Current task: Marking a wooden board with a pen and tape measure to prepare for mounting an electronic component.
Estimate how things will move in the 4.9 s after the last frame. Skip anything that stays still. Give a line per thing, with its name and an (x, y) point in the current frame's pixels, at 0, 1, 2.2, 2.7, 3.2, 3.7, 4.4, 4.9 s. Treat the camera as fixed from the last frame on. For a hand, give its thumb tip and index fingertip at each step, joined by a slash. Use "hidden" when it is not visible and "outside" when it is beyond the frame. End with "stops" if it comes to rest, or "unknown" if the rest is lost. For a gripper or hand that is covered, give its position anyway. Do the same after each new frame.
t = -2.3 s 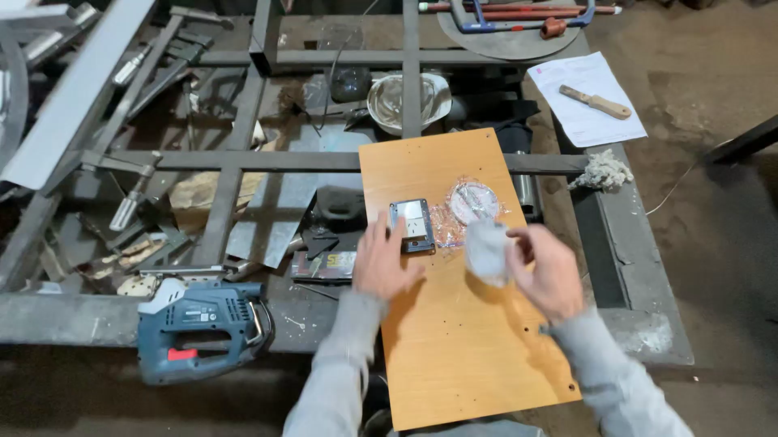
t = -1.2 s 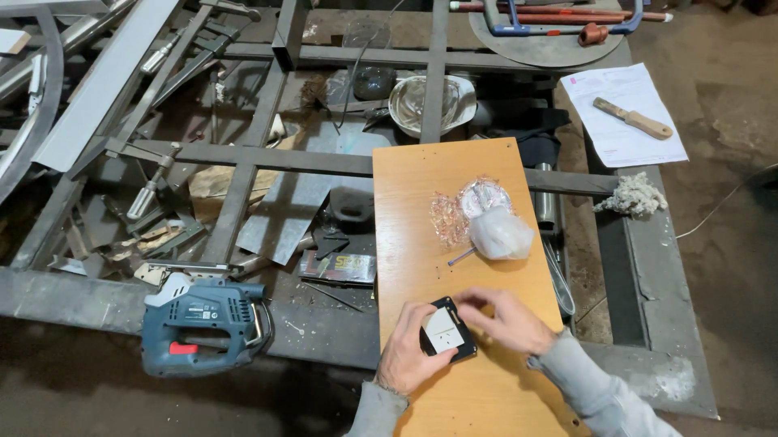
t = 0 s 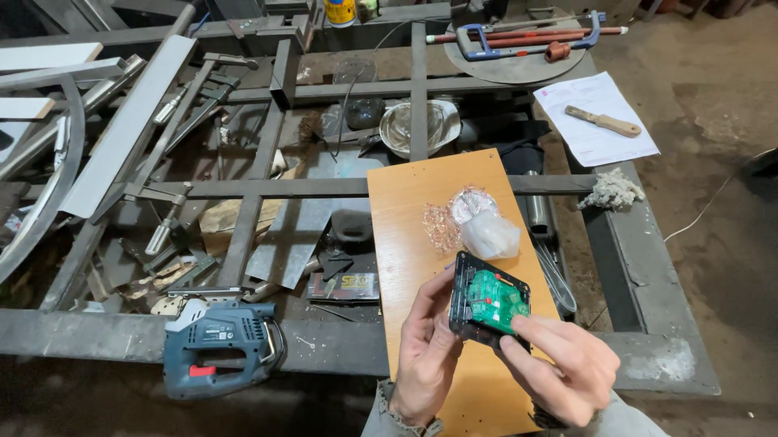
black-framed white socket with green back: (489, 302) (462, 302) (469, 304) (453, 314) (464, 316) (455, 325) (458, 331) (476, 342)
blue ballpoint pen: (455, 258) (455, 258) (455, 258) (455, 258) (455, 258) (455, 258) (508, 278) (502, 333)
left hand: (453, 318)/(456, 268) (412, 289)/(448, 282) (417, 312)/(471, 264) (420, 293)/(457, 283) (444, 311)/(455, 306) (437, 324)/(440, 319) (439, 331)/(442, 329) (480, 337)/(486, 338)
right hand: (505, 337)/(510, 335) (468, 351)/(494, 334) (473, 348)/(474, 336) (483, 346)/(487, 312) (491, 335)/(487, 326) (479, 291)/(471, 272) (510, 284)/(505, 273) (484, 333)/(487, 344)

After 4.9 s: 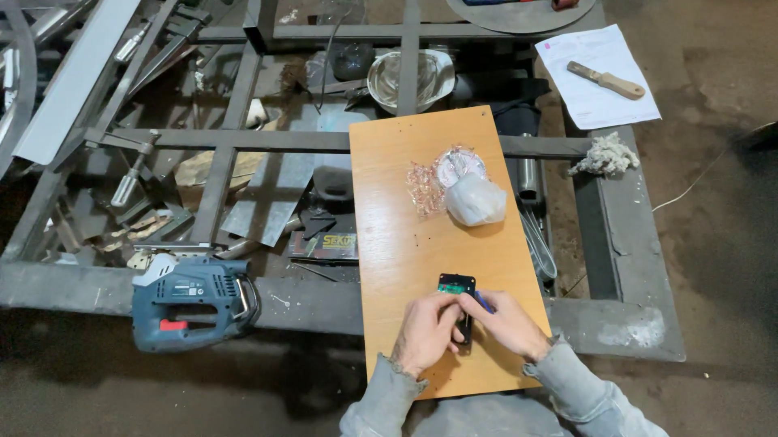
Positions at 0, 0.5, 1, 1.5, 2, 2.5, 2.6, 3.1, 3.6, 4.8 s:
black-framed white socket with green back: (456, 310) (441, 308) (437, 302) (447, 295) (459, 293) (470, 277) (471, 275) (478, 272) (485, 269) (477, 277)
blue ballpoint pen: (483, 301) (484, 289) (484, 284) (496, 292) (514, 304) stops
left hand: (459, 304)/(466, 305) (444, 341)/(426, 276) (445, 341)/(426, 269) (465, 337)/(429, 264) (473, 353)/(436, 270) (483, 345)/(452, 246) (485, 342)/(455, 241) (475, 320)/(466, 236) (456, 329)/(461, 224) (449, 279)/(446, 232)
right hand: (465, 301)/(467, 311) (465, 294)/(469, 289) (470, 289)/(472, 279) (462, 293)/(453, 268) (497, 260)/(490, 245) (505, 276)/(491, 265) (507, 273)/(493, 262) (513, 273)/(499, 262) (521, 264)/(502, 252) (511, 264)/(502, 233)

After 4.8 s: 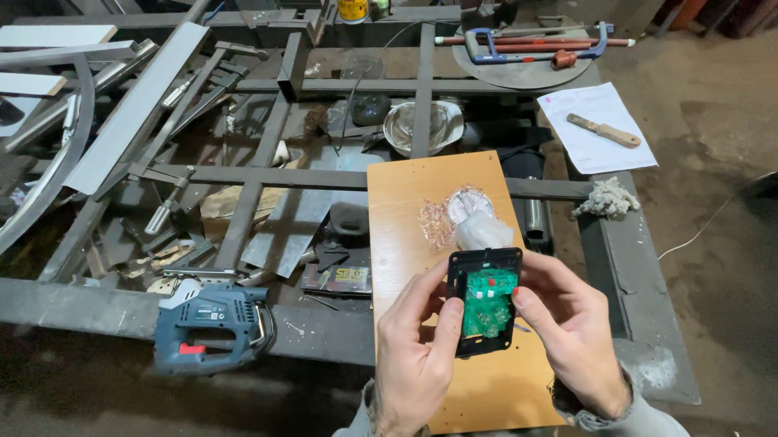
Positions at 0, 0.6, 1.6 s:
black-framed white socket with green back: (484, 302) (485, 319) (473, 313)
left hand: (458, 302)/(455, 259) (458, 301)/(461, 291) (466, 307)/(449, 296)
right hand: (515, 292)/(506, 263) (501, 320)/(504, 290) (480, 323)/(492, 285)

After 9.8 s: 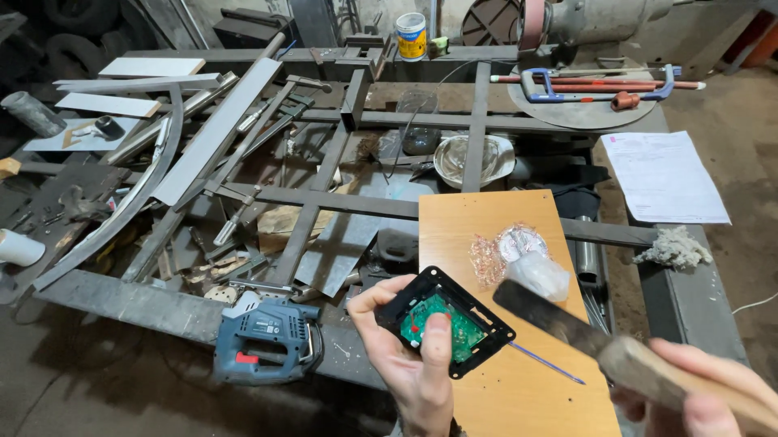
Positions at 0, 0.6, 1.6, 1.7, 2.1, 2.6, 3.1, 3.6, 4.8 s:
black-framed white socket with green back: (445, 323) (432, 319) (447, 309) (447, 309) (443, 304) (441, 303) (454, 300) (482, 295) (525, 297)
wooden-handled putty knife: (614, 352) (595, 385) (538, 395) (535, 396) (530, 393) (515, 390) (628, 347) (676, 335) outside
left hand: (440, 314)/(397, 290) (420, 305)/(386, 290) (476, 332)/(378, 261) (475, 331)/(382, 261) (472, 327)/(399, 278) (472, 323)/(400, 277) (478, 318)/(412, 270) (504, 312)/(441, 263) (540, 315)/(496, 260)
right hand: (674, 381)/(654, 345) (625, 409)/(645, 360) unknown

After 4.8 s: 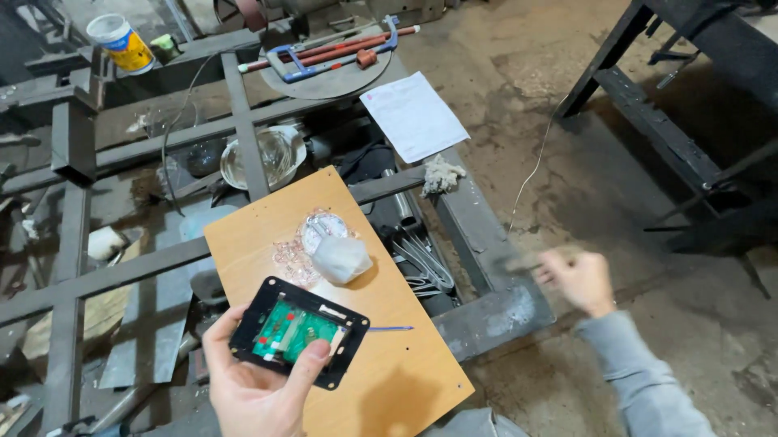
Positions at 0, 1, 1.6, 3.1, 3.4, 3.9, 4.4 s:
black-framed white socket with green back: (299, 333) (320, 371) (316, 375) outside outside outside outside
wooden-handled putty knife: (539, 261) (483, 308) stops
left hand: (320, 345)/(253, 308) (339, 382)/(288, 341) (321, 395)/(267, 374) outside outside outside/(228, 429) outside
right hand: (546, 255)/(543, 259) (476, 304)/(481, 273) (348, 389)/(344, 344) outside outside outside (336, 427)/(333, 382)

